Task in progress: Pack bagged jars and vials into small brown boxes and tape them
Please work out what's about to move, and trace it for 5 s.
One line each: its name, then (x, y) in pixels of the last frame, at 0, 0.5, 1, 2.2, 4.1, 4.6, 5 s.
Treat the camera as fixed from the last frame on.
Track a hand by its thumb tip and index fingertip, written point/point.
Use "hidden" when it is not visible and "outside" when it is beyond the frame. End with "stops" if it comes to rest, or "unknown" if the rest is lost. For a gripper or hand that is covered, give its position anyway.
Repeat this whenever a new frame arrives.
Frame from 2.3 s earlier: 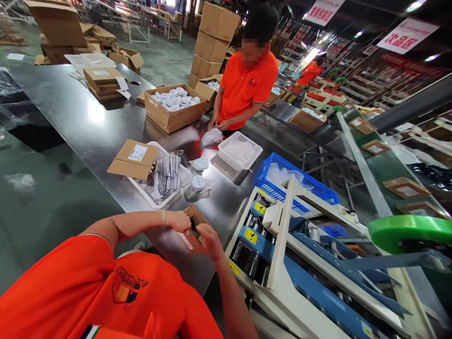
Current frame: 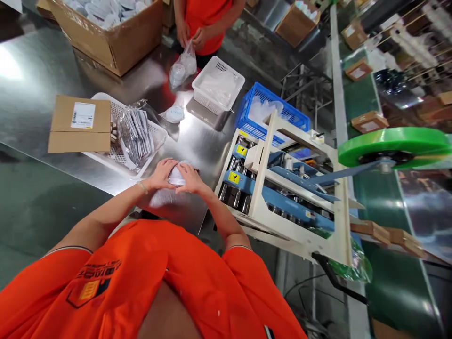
bagged white instruction card: hidden hidden hidden (195, 155) (190, 172) (216, 170) (176, 175)
left hand: (178, 189)/(179, 165) (179, 189)/(179, 173) (178, 188)/(182, 174) (164, 163)/(160, 163) unknown
right hand: (175, 191)/(174, 168) (168, 145)/(168, 148) (148, 120)/(146, 123) (198, 152)/(192, 155) (197, 170)/(194, 172) (226, 165)/(224, 175) (185, 169)/(181, 172)

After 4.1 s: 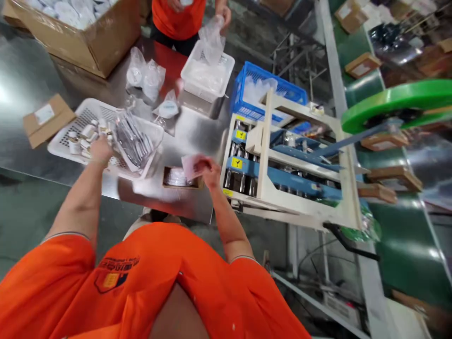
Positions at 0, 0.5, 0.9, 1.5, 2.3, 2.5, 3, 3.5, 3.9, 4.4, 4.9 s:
small brown cardboard box: (181, 178) (186, 175) (179, 175) (183, 175) (179, 174) (180, 175) (199, 158) (240, 145) hidden hidden hidden
small brown cardboard box: (48, 120) (48, 120) (48, 120) (48, 120) (48, 120) (48, 120) (48, 120) (48, 120) (48, 120) (40, 117) (120, 155)
bagged white instruction card: (193, 167) (218, 160) (179, 172) (184, 175) hidden hidden hidden hidden hidden hidden hidden
right hand: (199, 164)/(196, 166) (228, 154)/(227, 164) (188, 165)/(184, 168) (199, 174)/(197, 173) (183, 191)/(185, 165) (182, 191)/(185, 167) (203, 175)/(215, 169) (203, 184)/(206, 179) (209, 181)/(210, 178) (204, 173)/(207, 175) (192, 158)/(191, 145)

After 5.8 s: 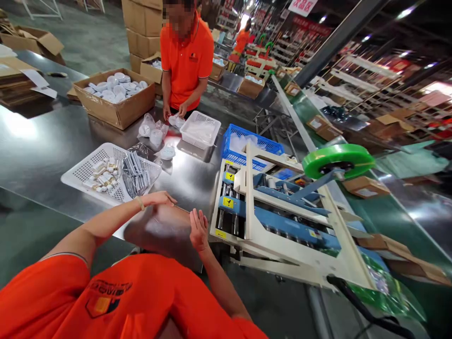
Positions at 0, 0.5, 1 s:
left hand: (177, 202)/(172, 204) (177, 203)/(178, 203) (172, 217)/(172, 215)
right hand: (195, 224)/(187, 212) (171, 242)/(169, 241) unknown

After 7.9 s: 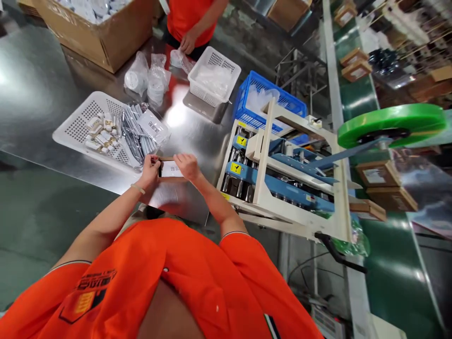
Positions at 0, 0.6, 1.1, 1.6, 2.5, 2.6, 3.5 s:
small brown cardboard box: (170, 169) (174, 168) (177, 169) (178, 169) (198, 155) (213, 151) hidden
left hand: (159, 161)/(155, 158) (161, 160)/(154, 158) (171, 168)/(161, 164) (177, 170)/(170, 171) (203, 163)/(193, 149) (218, 154)/(208, 144) (149, 135)/(143, 124)
right hand: (182, 160)/(178, 161) (186, 167)/(184, 164) (182, 173)/(182, 170) (179, 165)/(183, 163) (199, 176)/(206, 169) (200, 182)/(203, 179) (186, 169)/(188, 166)

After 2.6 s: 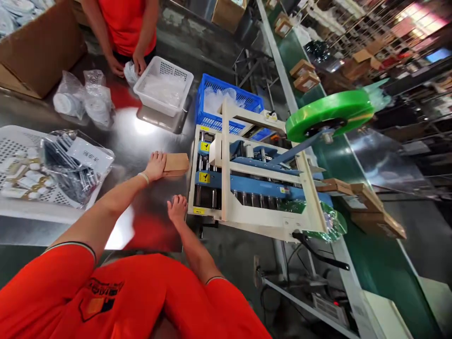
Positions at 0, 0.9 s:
left hand: (179, 167)/(168, 158) (82, 170)/(72, 158)
right hand: (170, 200)/(174, 195) (149, 191)/(152, 186)

